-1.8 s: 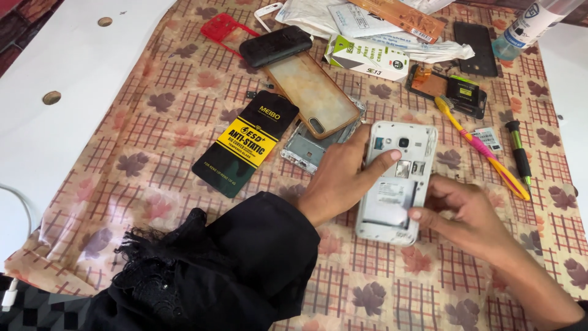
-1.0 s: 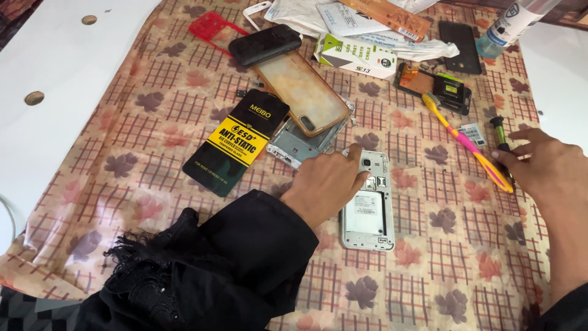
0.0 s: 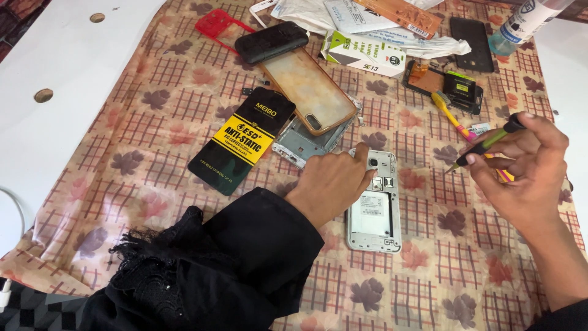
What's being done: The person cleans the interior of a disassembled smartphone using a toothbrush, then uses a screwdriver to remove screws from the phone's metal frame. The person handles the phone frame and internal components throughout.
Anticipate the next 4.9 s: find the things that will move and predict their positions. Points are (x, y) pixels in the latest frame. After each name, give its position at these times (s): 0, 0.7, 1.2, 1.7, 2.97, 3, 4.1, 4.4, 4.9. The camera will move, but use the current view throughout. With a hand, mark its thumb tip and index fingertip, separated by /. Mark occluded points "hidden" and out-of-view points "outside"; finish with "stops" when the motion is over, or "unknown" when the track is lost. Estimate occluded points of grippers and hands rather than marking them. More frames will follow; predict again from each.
black and green precision screwdriver: (489, 142) (494, 167) (480, 175) (491, 187) (440, 233) (438, 232) (425, 244) (423, 260) (427, 249)
left hand: (372, 173)/(356, 151) (401, 198)/(406, 173) (402, 205)/(401, 199) (409, 205)/(410, 196) (408, 180)/(409, 188) (407, 180)/(409, 188) (407, 180)/(406, 191) (405, 176)/(409, 188) (401, 169)/(414, 185)
right hand: (474, 158)/(523, 118) (472, 178)/(541, 149) (455, 188)/(522, 154) (459, 194)/(508, 169) (426, 246)/(479, 213) (425, 246)/(477, 213) (420, 262)/(454, 235) (419, 270)/(447, 253) (412, 267)/(449, 234)

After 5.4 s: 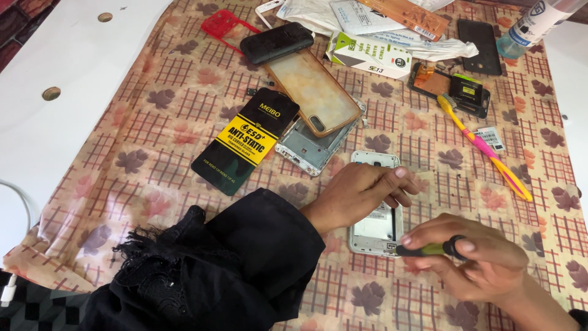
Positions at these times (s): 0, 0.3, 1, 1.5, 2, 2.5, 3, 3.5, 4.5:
black and green precision screwdriver: (428, 250) (428, 246) (422, 246) (411, 252) (415, 250) (408, 245) (415, 243) (412, 244) (497, 143)
right hand: (423, 261)/(453, 232) (421, 263)/(457, 236) (406, 265)/(441, 236) (414, 266)/(435, 246) (402, 266)/(431, 235) (409, 260)/(432, 234) (403, 261)/(439, 233) (402, 264)/(433, 232) (467, 156)/(532, 129)

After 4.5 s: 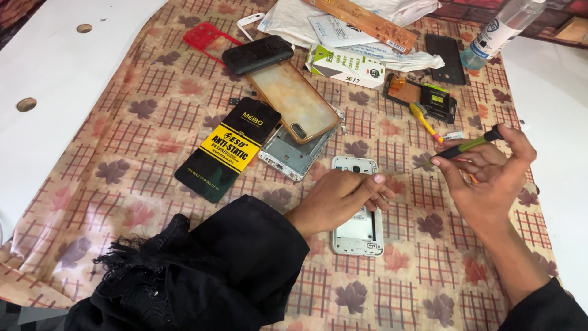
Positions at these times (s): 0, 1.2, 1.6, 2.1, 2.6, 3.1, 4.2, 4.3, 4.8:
black and green precision screwdriver: (467, 146) (470, 192) (465, 200) (437, 219) (410, 245) (401, 247) (399, 249) (395, 245) (392, 258)
left hand: (381, 174)/(389, 198) (389, 207)/(387, 201) (388, 208)/(389, 201) (371, 162)/(386, 166) (377, 164)/(386, 172) (377, 166)/(387, 173) stops
right hand: (441, 159)/(496, 133) (435, 198)/(520, 177) (433, 206)/(492, 188) (411, 227)/(475, 203) (396, 258)/(443, 223) (404, 256)/(430, 232) (394, 274)/(427, 237) (389, 255)/(417, 234) (393, 269)/(416, 255)

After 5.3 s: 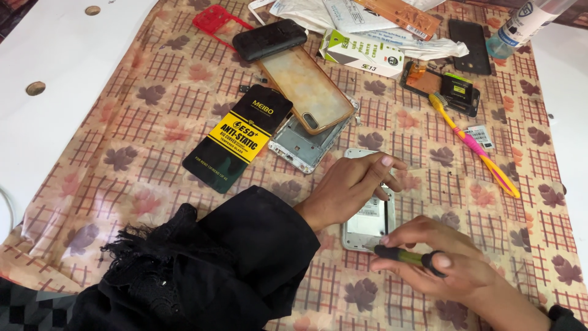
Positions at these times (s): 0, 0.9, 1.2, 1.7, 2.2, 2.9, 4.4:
black and green precision screwdriver: (405, 257) (408, 255) (409, 252) (407, 241) (404, 244) (506, 148) (502, 145)
left hand: (390, 159)/(403, 167) (393, 160)/(405, 166) (392, 161)/(403, 168) (391, 159)/(405, 167) (392, 158)/(406, 169) (393, 160)/(406, 171) (399, 180)/(403, 178)
right hand: (376, 259)/(416, 240) (383, 267)/(426, 239) (387, 267)/(428, 233) (396, 256)/(430, 227) (394, 266)/(432, 233) (474, 155)/(560, 130) (479, 160)/(549, 119)

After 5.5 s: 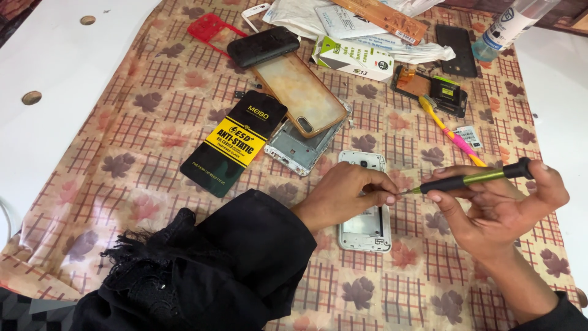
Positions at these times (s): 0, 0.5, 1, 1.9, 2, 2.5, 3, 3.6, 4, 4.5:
white smartphone with back cover removed: (364, 201) (364, 201) (364, 201) (364, 201) (364, 201) (365, 201) (361, 199) (357, 201) (350, 199) (352, 197)
black and green precision screwdriver: (470, 179) (482, 186) (484, 190) (476, 198) (476, 198) (427, 235) (388, 230) (361, 201) (347, 213) (357, 217)
left hand: (395, 202)/(395, 195) (394, 195)/(399, 192) (397, 195)/(401, 196) (395, 196)/(402, 193) (396, 197)/(402, 194) (389, 166)/(395, 172) (381, 161)/(386, 171) (361, 148)/(369, 154) (355, 156)/(356, 149) (361, 144)/(360, 143)
right hand: (439, 193)/(515, 166) (442, 192)/(525, 171) (446, 194)/(535, 170) (442, 198)/(490, 181) (440, 198)/(502, 182) (406, 247)/(463, 215) (370, 240)/(422, 218) (364, 216)/(376, 175) (350, 229)/(354, 203) (347, 231)/(366, 203)

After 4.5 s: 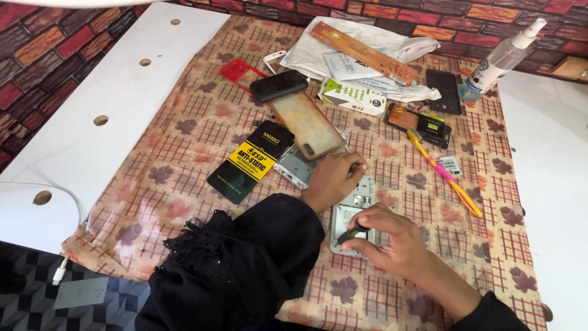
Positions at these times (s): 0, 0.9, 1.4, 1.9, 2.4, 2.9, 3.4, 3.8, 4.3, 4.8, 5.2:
black and green precision screwdriver: (353, 232) (352, 236) (361, 226) (353, 244) (353, 236) (446, 165) (416, 179) (412, 179) (441, 163) (431, 169) (429, 169)
left hand: (363, 168)/(362, 167) (366, 170)/(368, 169) (366, 172)/(369, 170) (366, 171)/(369, 170) (366, 172)/(367, 171) (363, 173)/(365, 173) (363, 172)/(367, 172) (364, 172)/(367, 172) (382, 201)/(388, 188) (380, 196)/(378, 189) (379, 197)/(378, 191)
right hand: (345, 245)/(360, 219) (351, 247)/(357, 223) (358, 235)/(375, 206) (349, 259)/(360, 230) (342, 250)/(360, 215) (440, 188)/(459, 134) (410, 199)/(428, 154) (408, 196)/(425, 154) (425, 175)/(478, 143) (414, 179)/(467, 147) (412, 182)/(462, 149)

